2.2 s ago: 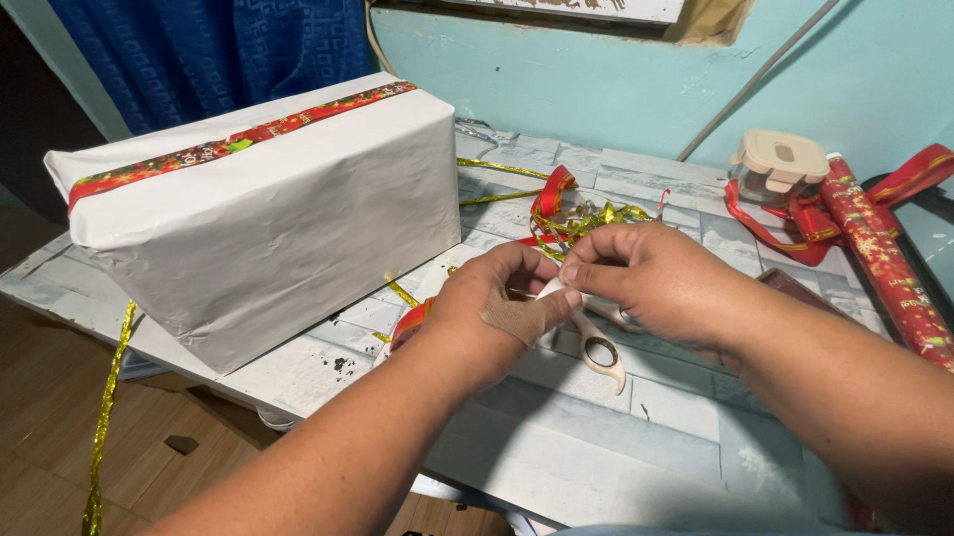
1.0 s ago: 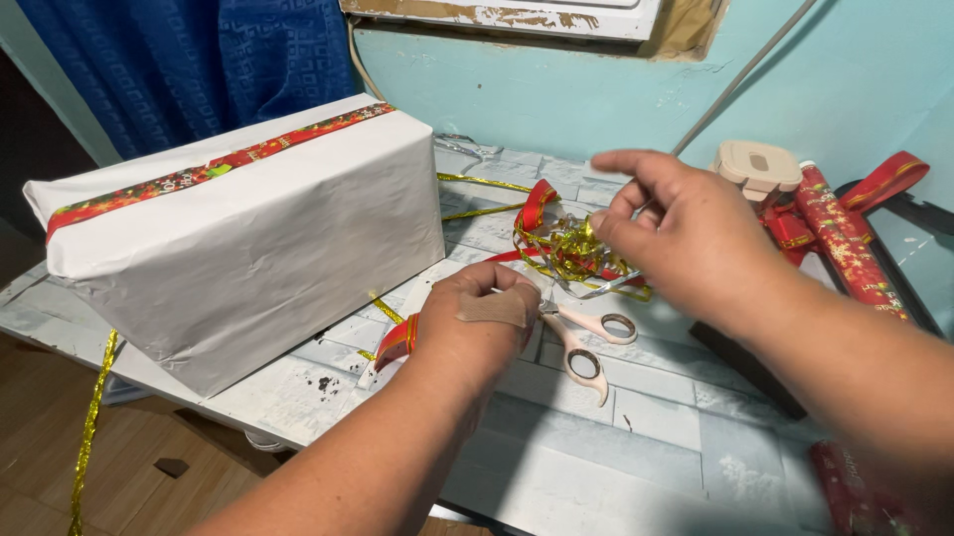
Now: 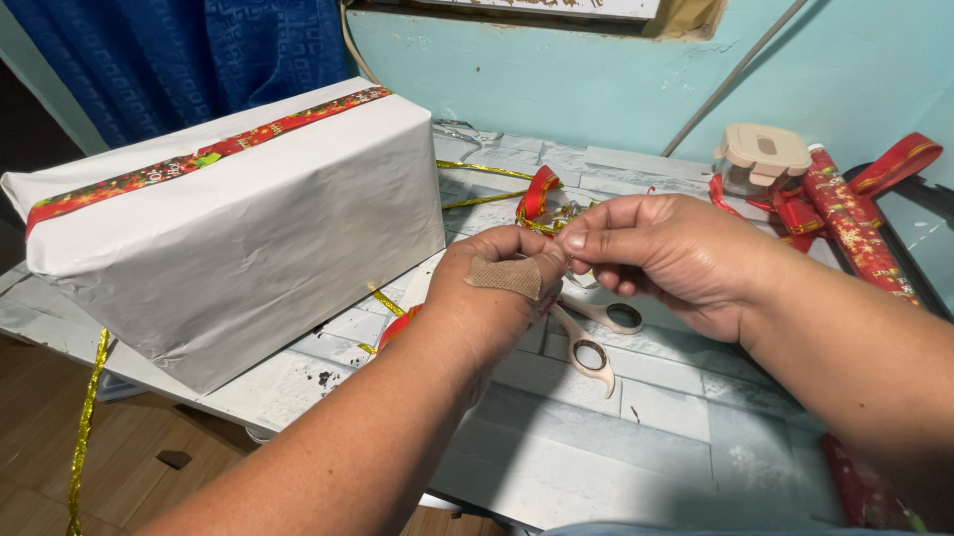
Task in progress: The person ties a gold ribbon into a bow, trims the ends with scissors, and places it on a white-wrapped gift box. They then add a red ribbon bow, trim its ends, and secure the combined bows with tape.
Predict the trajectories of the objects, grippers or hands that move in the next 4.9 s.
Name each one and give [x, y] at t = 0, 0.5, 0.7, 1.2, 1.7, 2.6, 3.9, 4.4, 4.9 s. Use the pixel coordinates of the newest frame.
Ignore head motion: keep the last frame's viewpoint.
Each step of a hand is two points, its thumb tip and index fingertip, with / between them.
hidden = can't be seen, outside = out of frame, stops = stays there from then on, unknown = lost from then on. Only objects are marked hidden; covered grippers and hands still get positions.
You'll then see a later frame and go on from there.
white tape roll: hidden [548, 294] [548, 289] [556, 276] [558, 285] [545, 298] [560, 292] [556, 297] [572, 287]
left hand: [567, 250]/[569, 265] [555, 252]/[565, 268] [556, 244]/[568, 261] [557, 230]/[578, 242] [569, 240]/[571, 263] [565, 248]/[566, 278] [550, 217]/[570, 263] [556, 251]/[565, 279] [565, 228]/[578, 265]
right hand: [572, 240]/[569, 249] [561, 253]/[562, 248] [556, 245]/[567, 255] [566, 236]/[579, 242] [583, 238]/[594, 233] [567, 252]/[576, 238] [569, 261]/[570, 242] [593, 273]/[559, 258] [585, 243]/[580, 243]

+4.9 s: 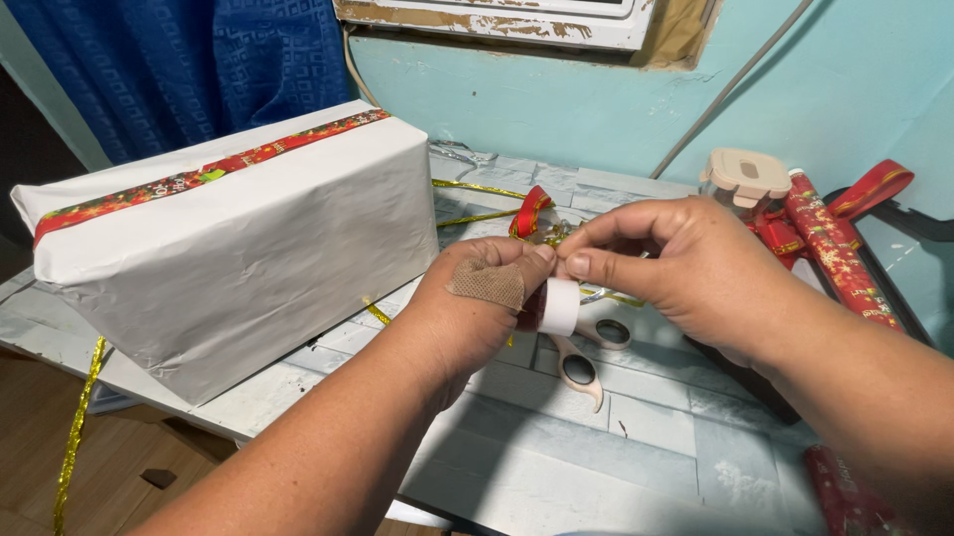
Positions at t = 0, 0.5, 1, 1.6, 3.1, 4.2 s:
white tape roll: [558, 307] [569, 308] [566, 315] [557, 311] [519, 301] [450, 273]
left hand: [551, 249]/[564, 286] [544, 222]/[565, 292] [559, 261]/[567, 291] [560, 261]/[564, 290] [513, 263]/[520, 285] [451, 234]/[453, 247]
right hand: [569, 264]/[565, 264] [574, 252]/[573, 257] [570, 277]/[575, 258] [581, 247]/[569, 271] [569, 358]/[602, 355] [601, 376]/[581, 287]

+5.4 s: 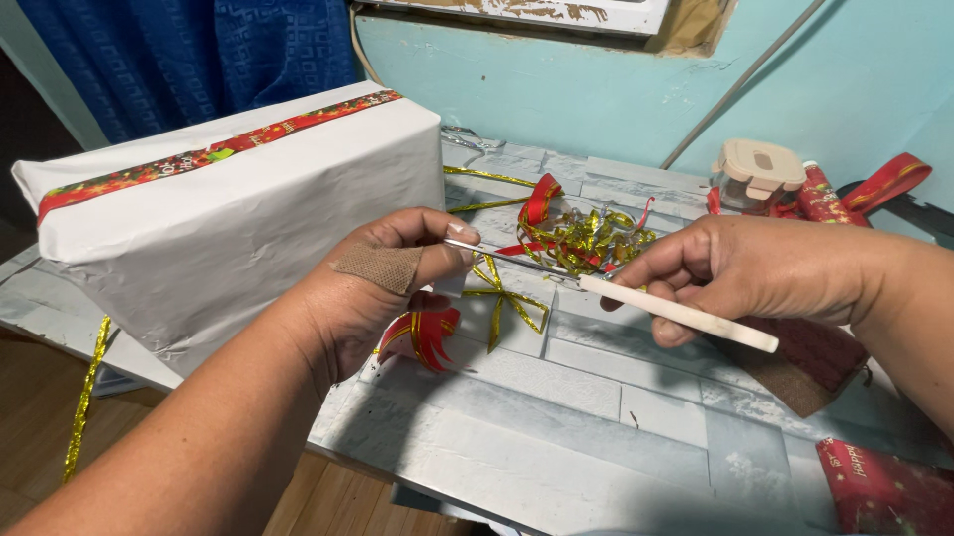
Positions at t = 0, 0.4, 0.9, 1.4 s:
white tape roll: [452, 277] [442, 288] [445, 293] [451, 297]
scissors with cream handles: [604, 287] [599, 290] [611, 300] [614, 305]
left hand: [469, 253]/[473, 244] [458, 264]/[470, 251] [468, 266]/[481, 255] [474, 268]/[487, 264]
right hand: [663, 344]/[622, 299] [657, 344]/[609, 305] [660, 345]/[609, 318] [669, 361]/[616, 334]

